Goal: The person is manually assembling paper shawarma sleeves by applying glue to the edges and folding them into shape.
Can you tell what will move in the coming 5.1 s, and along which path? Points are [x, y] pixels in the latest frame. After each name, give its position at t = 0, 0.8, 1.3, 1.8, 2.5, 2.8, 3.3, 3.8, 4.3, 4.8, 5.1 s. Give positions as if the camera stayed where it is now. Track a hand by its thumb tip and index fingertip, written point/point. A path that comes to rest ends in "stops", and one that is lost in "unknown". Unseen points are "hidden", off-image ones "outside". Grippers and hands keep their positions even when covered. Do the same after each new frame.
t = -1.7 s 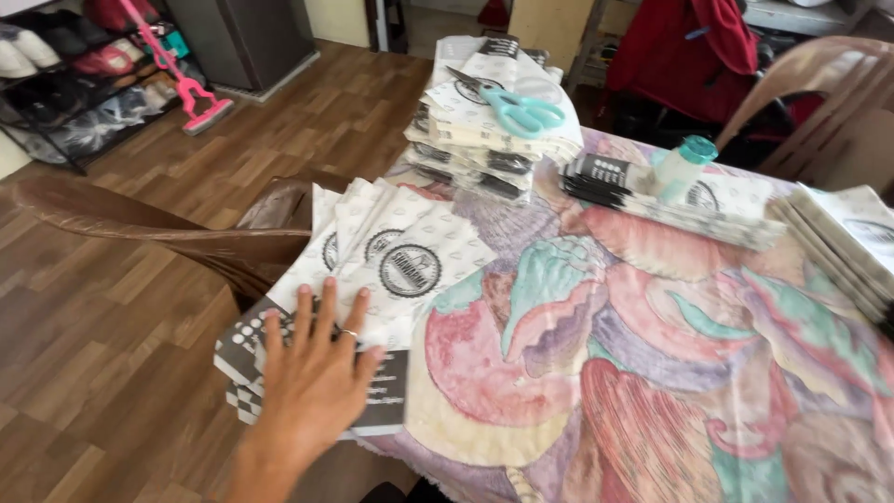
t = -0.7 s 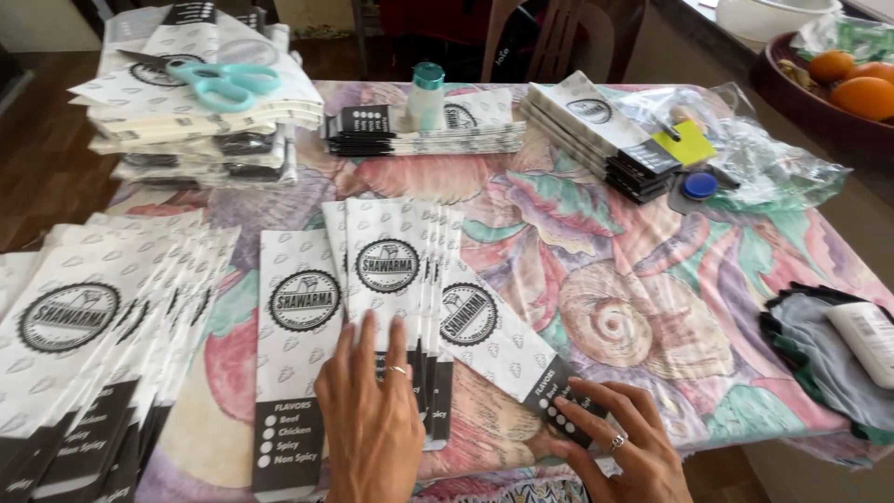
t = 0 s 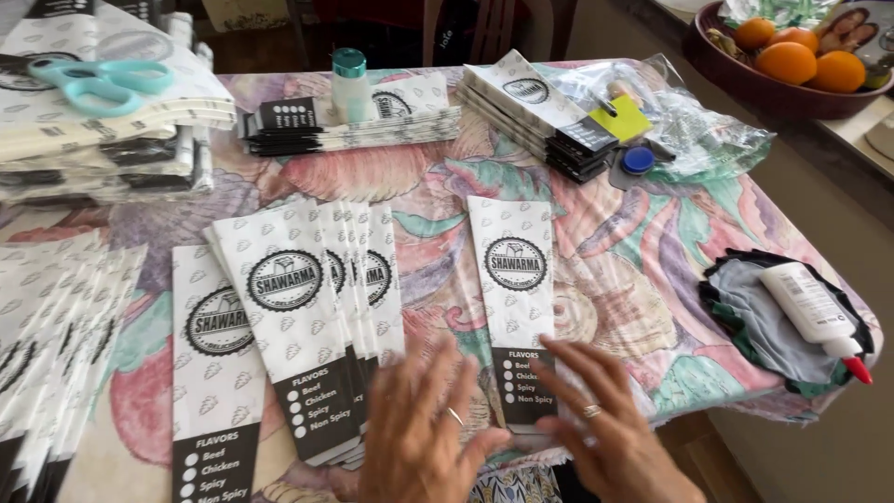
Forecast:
shawarma paper sleeve: [520, 307] [515, 310] [516, 307] [526, 303] [671, 283] [675, 284] stops
shawarma paper sleeve: [387, 310] [387, 310] [387, 310] [387, 310] [457, 310] [515, 301] [526, 310] [520, 309] [520, 310] [610, 294] [625, 289]
left hand: [511, 432]/[468, 356] [558, 439]/[544, 436] [539, 431]/[540, 424] [524, 428]/[544, 418] [491, 405]/[511, 347] [554, 390]/[549, 358] [558, 444]/[546, 429] [549, 419]/[542, 425] [529, 432]/[537, 395] [631, 408]/[649, 359] [648, 400]/[666, 343]
right hand: [543, 423]/[531, 362] [578, 440]/[570, 427] [569, 423]/[579, 424] [562, 428]/[548, 393] [735, 376]/[713, 355] [619, 426]/[606, 397] [585, 441]/[580, 421] [573, 417]/[581, 416] [588, 416]/[580, 410] [725, 387]/[722, 357] [725, 385]/[720, 357]

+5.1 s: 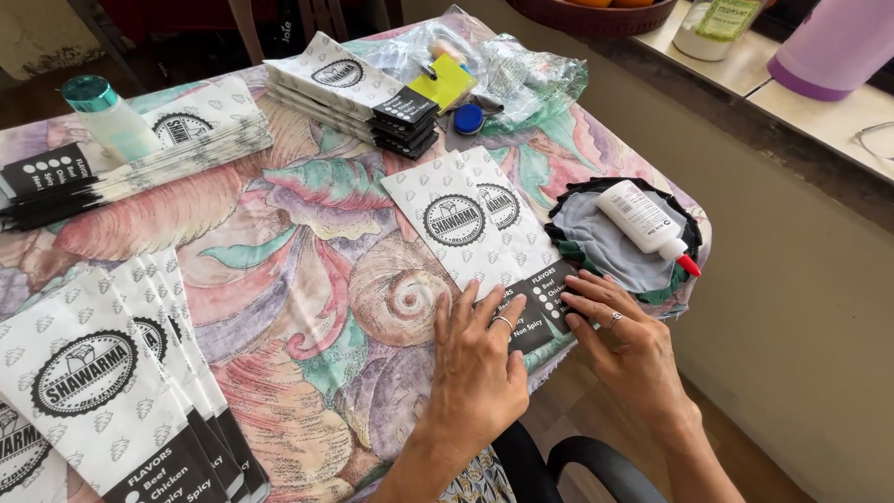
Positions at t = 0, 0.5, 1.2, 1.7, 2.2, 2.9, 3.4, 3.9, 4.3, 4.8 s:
shawarma paper sleeve: hidden hidden [287, 352] [287, 353] [292, 348] [293, 347] [390, 294] [434, 273] stops
shawarma paper sleeve: [112, 416] [114, 411] [111, 404] [111, 404] [111, 404] [111, 404] [111, 404] [111, 404] [107, 399] outside
shawarma paper sleeve: [21, 468] [21, 468] [21, 468] [21, 468] [21, 468] [21, 468] [21, 468] [21, 468] [21, 468] [57, 442]
left hand: [515, 356]/[517, 295] [252, 464]/[241, 391] [351, 479]/[339, 464] [350, 481]/[344, 475] [339, 458]/[334, 459] [340, 465]/[337, 450] [439, 408]/[426, 358] [476, 377]/[472, 330] [232, 472]/[215, 421] outside/[145, 473]
right hand: [569, 321]/[559, 295] [566, 323]/[559, 306] [366, 476]/[334, 437] [358, 480]/[350, 468] [359, 456]/[366, 446] [365, 444]/[369, 437] [516, 339]/[501, 323] [526, 351]/[513, 328] [368, 454]/[330, 440] outside/[260, 501]

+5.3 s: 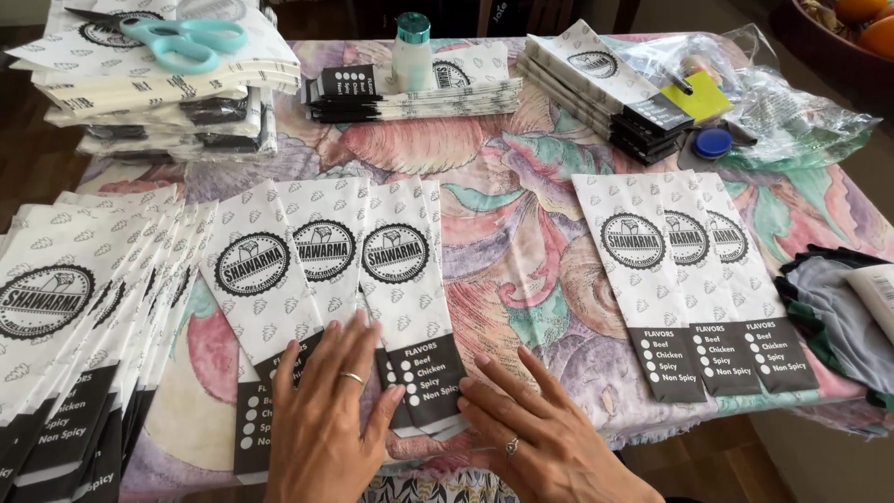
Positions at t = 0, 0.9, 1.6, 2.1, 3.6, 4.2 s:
shawarma paper sleeve: hidden [519, 299] [525, 298] [530, 295] [586, 288] [586, 288]
shawarma paper sleeve: hidden hidden hidden hidden [448, 307] [488, 305]
shawarma paper sleeve: [408, 303] [412, 301] [412, 301] [412, 301] [369, 299] [372, 302]
left hand: [402, 396]/[379, 333] [566, 449]/[555, 423] [553, 413]/[555, 412] [544, 417]/[552, 388] [402, 384]/[391, 343] [518, 447]/[505, 430]
right hand: [470, 456]/[455, 402] [574, 444]/[564, 401] [578, 417]/[587, 414] [614, 403]/[594, 399] [501, 484]/[483, 407] [534, 445]/[531, 418]

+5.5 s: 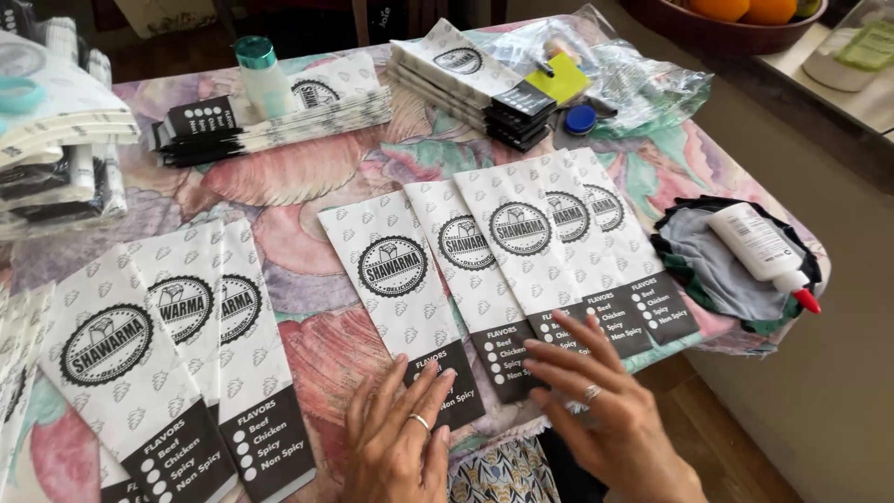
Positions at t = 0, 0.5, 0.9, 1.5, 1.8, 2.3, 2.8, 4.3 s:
shawarma paper sleeve: [249, 354] [249, 354] [249, 354] [249, 354] [314, 334] [318, 345] [316, 342] [353, 333]
left hand: [443, 424]/[446, 373] [443, 428]/[454, 369] [457, 420]/[466, 371] [354, 436]/[357, 388] [394, 437]/[377, 385] [379, 488]/[363, 464] [352, 462]/[357, 466] [227, 460]/[217, 415]
right hand: [533, 395]/[523, 365] [534, 393]/[515, 379] [539, 392]/[517, 375] [558, 382]/[540, 349] [471, 431]/[448, 404] [388, 483]/[377, 455] [379, 460]/[385, 457] [392, 453]/[373, 414]

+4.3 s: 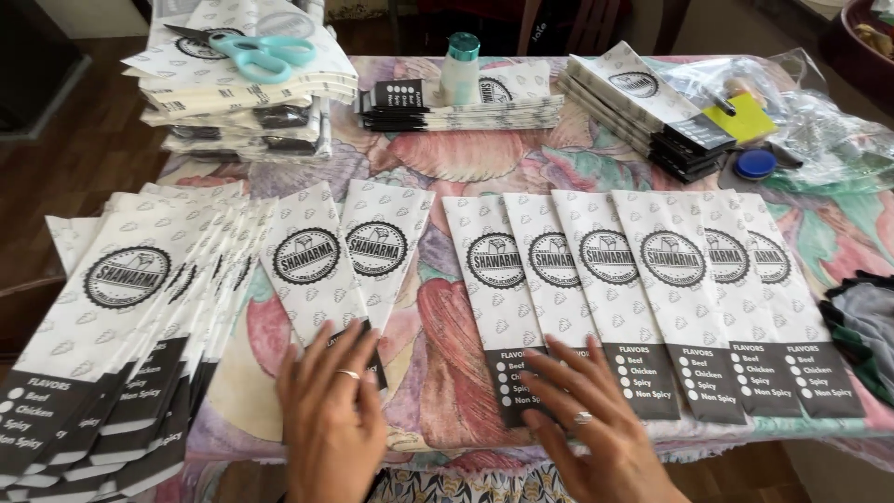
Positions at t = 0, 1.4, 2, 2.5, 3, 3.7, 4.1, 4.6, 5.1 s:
shawarma paper sleeve: [323, 296] [444, 311] [444, 306] [444, 308] [437, 317] [445, 312] [448, 309] stops
shawarma paper sleeve: hidden [365, 286] [365, 286] [365, 286] [365, 298] [379, 307] stops
shawarma paper sleeve: [372, 293] [372, 293] [372, 293] [372, 293] [321, 318] [320, 310] stops
left hand: [378, 377]/[381, 337] [462, 442]/[452, 425] [450, 413]/[447, 413] [359, 420]/[366, 398] [336, 418]/[322, 362] [401, 417]/[395, 378] [407, 420]/[407, 383] [399, 442]/[392, 419] [394, 440]/[388, 424]
right hand: [522, 420]/[516, 379] [478, 445]/[471, 420] [472, 421]/[477, 422] [481, 419]/[467, 412] [370, 450]/[364, 397] [462, 441]/[451, 405] [465, 432]/[454, 401] [407, 446]/[407, 424] [402, 439]/[405, 430]

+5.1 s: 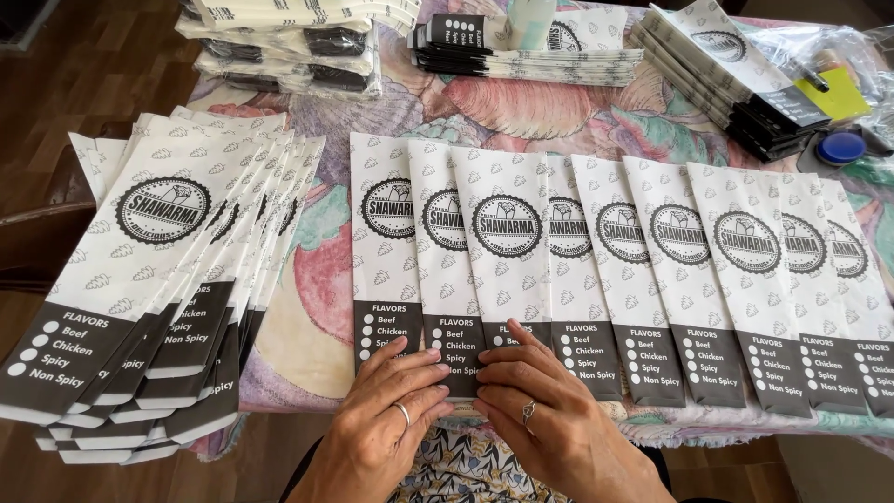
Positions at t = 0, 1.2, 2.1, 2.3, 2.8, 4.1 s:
left hand: [453, 407]/[449, 390] [375, 411]/[376, 376] [367, 382]/[362, 372] [370, 385]/[365, 372] [242, 325]/[133, 283] [340, 336]/[332, 297]
right hand: [473, 408]/[474, 399] [478, 394]/[449, 378] [399, 388]/[401, 391] [401, 389]/[402, 391] [406, 390]/[385, 379] [409, 393]/[379, 368]

